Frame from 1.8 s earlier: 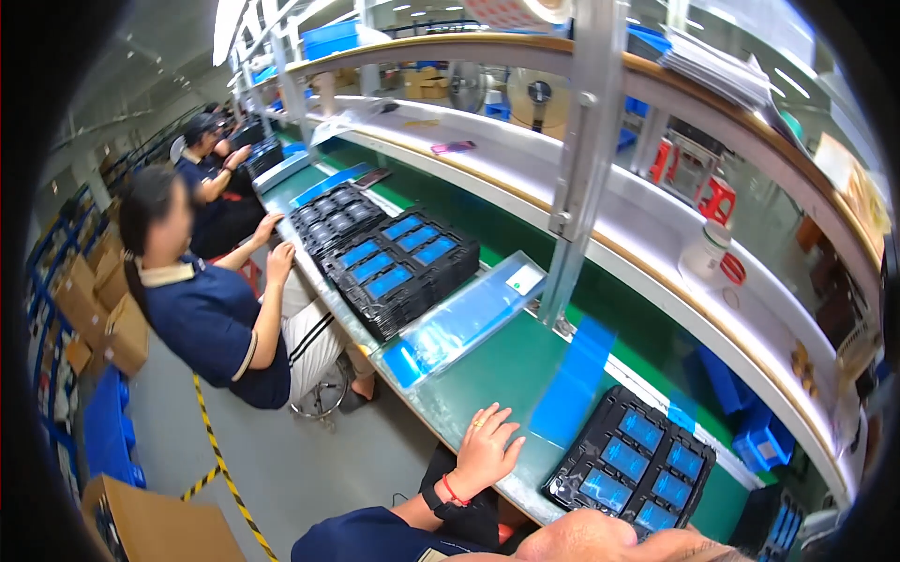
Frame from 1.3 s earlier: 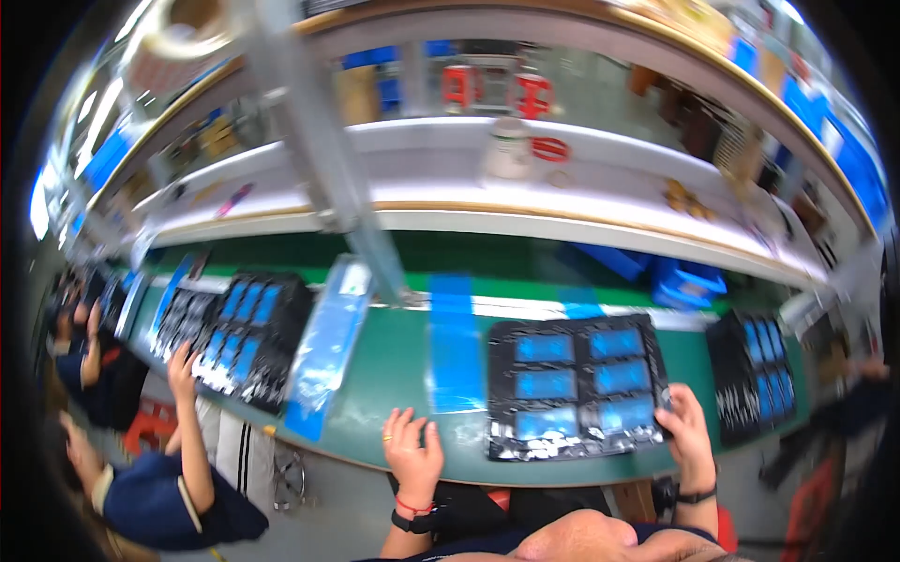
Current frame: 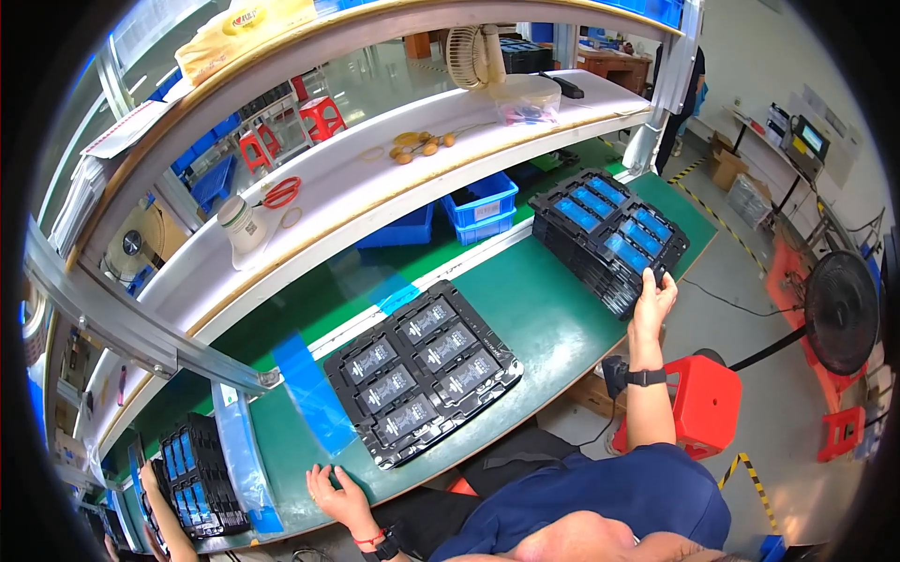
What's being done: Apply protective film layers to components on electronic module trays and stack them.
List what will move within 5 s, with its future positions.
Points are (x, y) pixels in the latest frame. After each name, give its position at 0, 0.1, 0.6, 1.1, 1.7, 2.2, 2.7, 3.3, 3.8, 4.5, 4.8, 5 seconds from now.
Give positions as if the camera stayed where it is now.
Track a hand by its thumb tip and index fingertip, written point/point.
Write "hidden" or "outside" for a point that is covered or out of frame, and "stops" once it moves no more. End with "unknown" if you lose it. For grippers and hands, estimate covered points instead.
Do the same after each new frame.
long blue film backing sheet: (314, 393) (314, 393) (314, 393) (314, 393) (314, 393) (314, 393) (311, 398) (348, 332) (350, 325) (311, 311) stops
small blue protective film: hidden hidden hidden hidden hidden hidden hidden hidden (366, 313) (433, 318) stops
left hand: (336, 474)/(327, 472) (336, 475)/(328, 473) (337, 474)/(329, 473) (343, 466)/(334, 464) (345, 438)/(325, 412) (352, 445)/(330, 423) (306, 423)/(297, 415) (347, 336)/(340, 337) (322, 315)/(329, 295) (303, 323)/(297, 304) unknown
right hand: (648, 271)/(661, 272) (647, 267)/(663, 273) (653, 276)/(667, 264) (645, 267)/(660, 258) (643, 264)/(658, 252) (638, 266)/(653, 255) (640, 267)/(657, 254) (366, 326)/(350, 304) (392, 305)/(389, 297) (441, 301)/(451, 298) stops

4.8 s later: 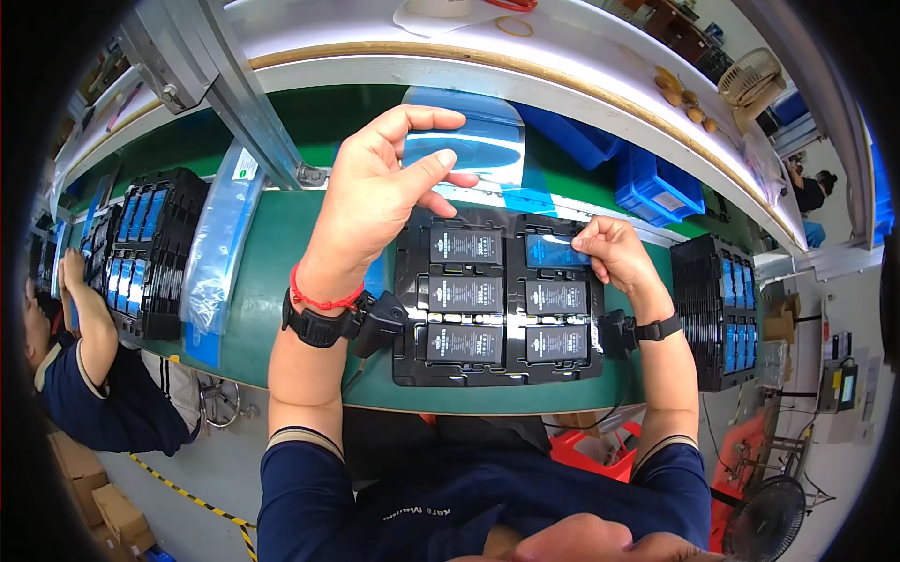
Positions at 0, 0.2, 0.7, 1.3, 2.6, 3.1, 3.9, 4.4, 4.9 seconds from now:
long blue film backing sheet: (466, 144) (466, 144) (470, 145) (475, 146) (520, 228) (452, 160) (369, 186) stops
small blue protective film: hidden hidden hidden hidden (573, 255) (602, 320) (607, 346) stops
right hand: (573, 241)/(583, 245) (573, 243)/(583, 247) (571, 241)/(582, 246) (567, 245)/(579, 249) (605, 264)/(615, 254) (619, 316)/(619, 322) (616, 342)/(608, 344) stops

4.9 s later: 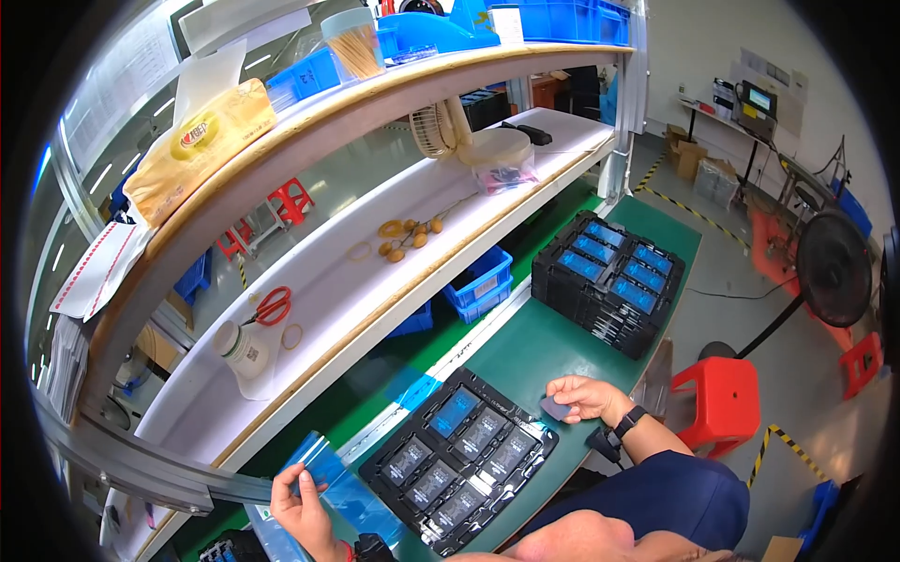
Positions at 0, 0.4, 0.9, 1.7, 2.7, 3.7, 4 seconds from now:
long blue film backing sheet: (330, 481) (328, 485) (332, 491) (327, 490) (344, 488) (309, 478) (297, 478)
left hand: (302, 474)/(301, 467) (291, 482)/(290, 476) (292, 490)/(290, 481) (306, 496)/(293, 484) (311, 499)/(294, 484) (323, 482)/(308, 469) (325, 487)/(308, 471)
right hand: (556, 398)/(553, 402) (558, 397)/(554, 402) (555, 391)/(552, 394) (557, 393)/(552, 396) (559, 395)/(556, 400) (583, 392)/(589, 388) (570, 379)/(574, 382)

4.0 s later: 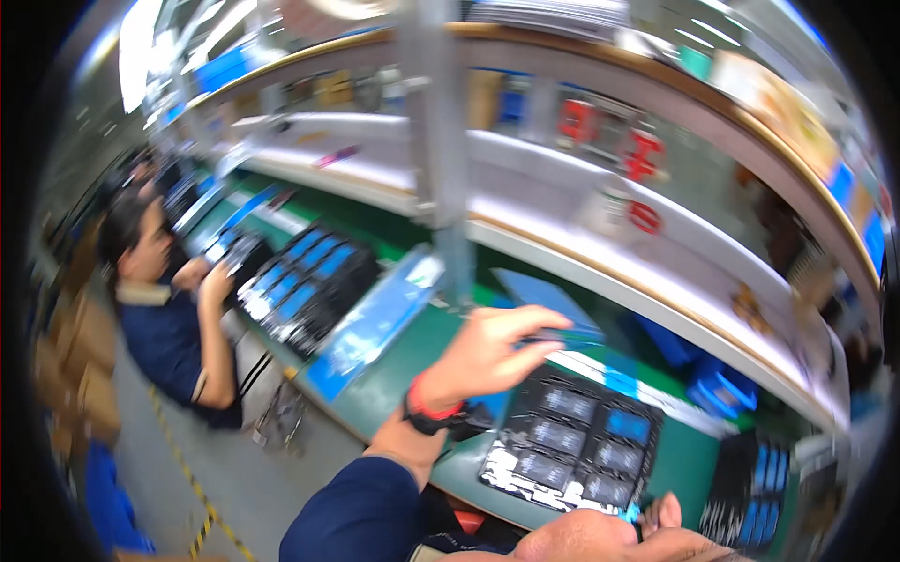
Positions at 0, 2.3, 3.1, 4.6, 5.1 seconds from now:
long blue film backing sheet: (555, 316) hidden (532, 299) (558, 332) (558, 333)
right hand: (667, 505)/(663, 510) (637, 454)/(641, 460) (631, 453)/(639, 456) (656, 526)/(653, 540) (655, 527)/(652, 541)

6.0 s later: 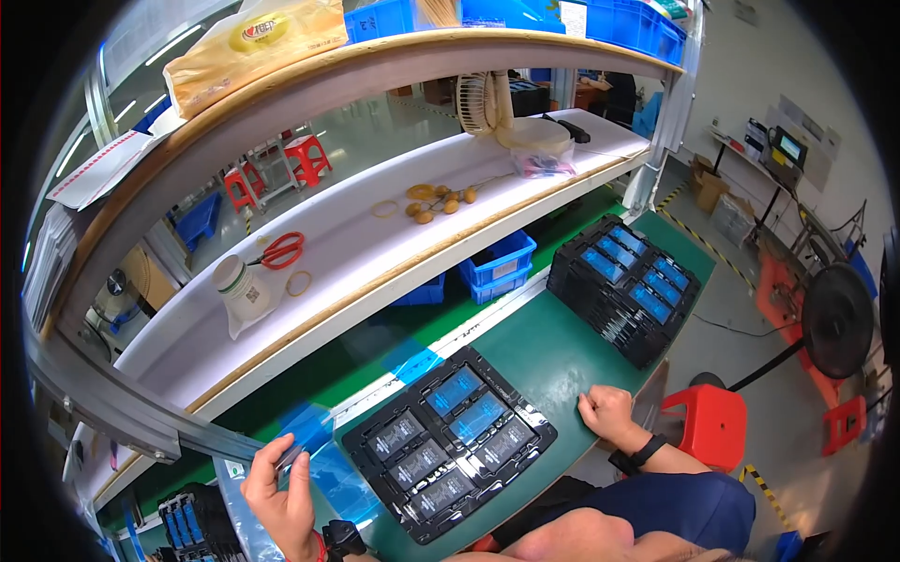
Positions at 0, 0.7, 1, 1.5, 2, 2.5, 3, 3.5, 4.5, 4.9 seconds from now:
long blue film backing sheet: (307, 433) (308, 434) (308, 435) (309, 432) (307, 445) (307, 453) (294, 473) (275, 486) (263, 460) (283, 464)
right hand: (584, 398)/(596, 409) (582, 398)/(595, 409) (582, 398)/(595, 408) (584, 398)/(598, 408) (587, 378)/(601, 384) (589, 372)/(605, 377) (589, 370)/(605, 375) (588, 365)/(604, 368) (583, 393)/(595, 401) (576, 393)/(589, 401)

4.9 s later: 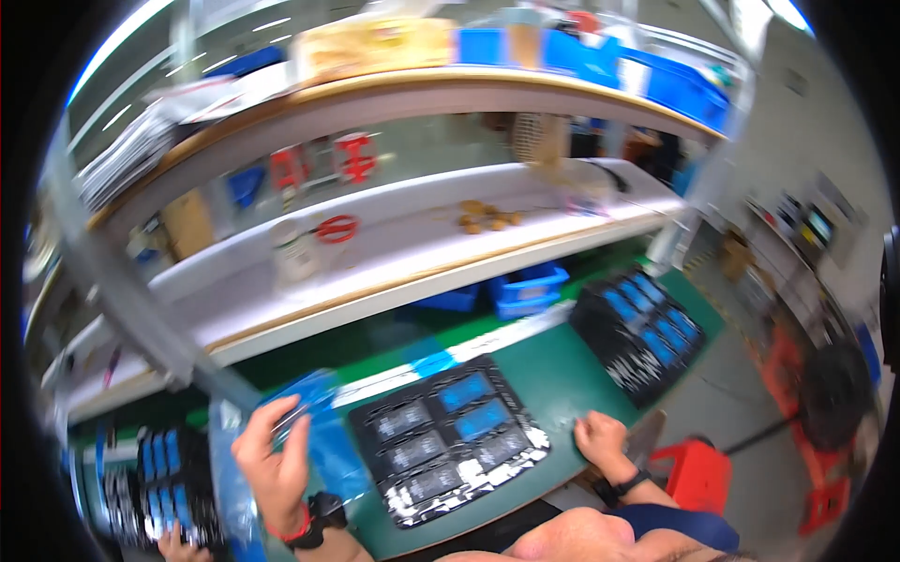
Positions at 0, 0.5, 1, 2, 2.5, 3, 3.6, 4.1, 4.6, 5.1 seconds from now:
long blue film backing sheet: (305, 407) (307, 391) (316, 386) (319, 392) (317, 390) (324, 391) (317, 391) (316, 387) (324, 382) (313, 388)
left hand: (302, 421)/(293, 402) (317, 405)/(308, 387) (325, 402)/(316, 384) (298, 412)/(292, 395) (298, 412)/(293, 396) (303, 409)/(297, 395) (300, 413)/(295, 394) (335, 406)/(325, 386) (335, 394)/(326, 379) (332, 402)/(320, 385)

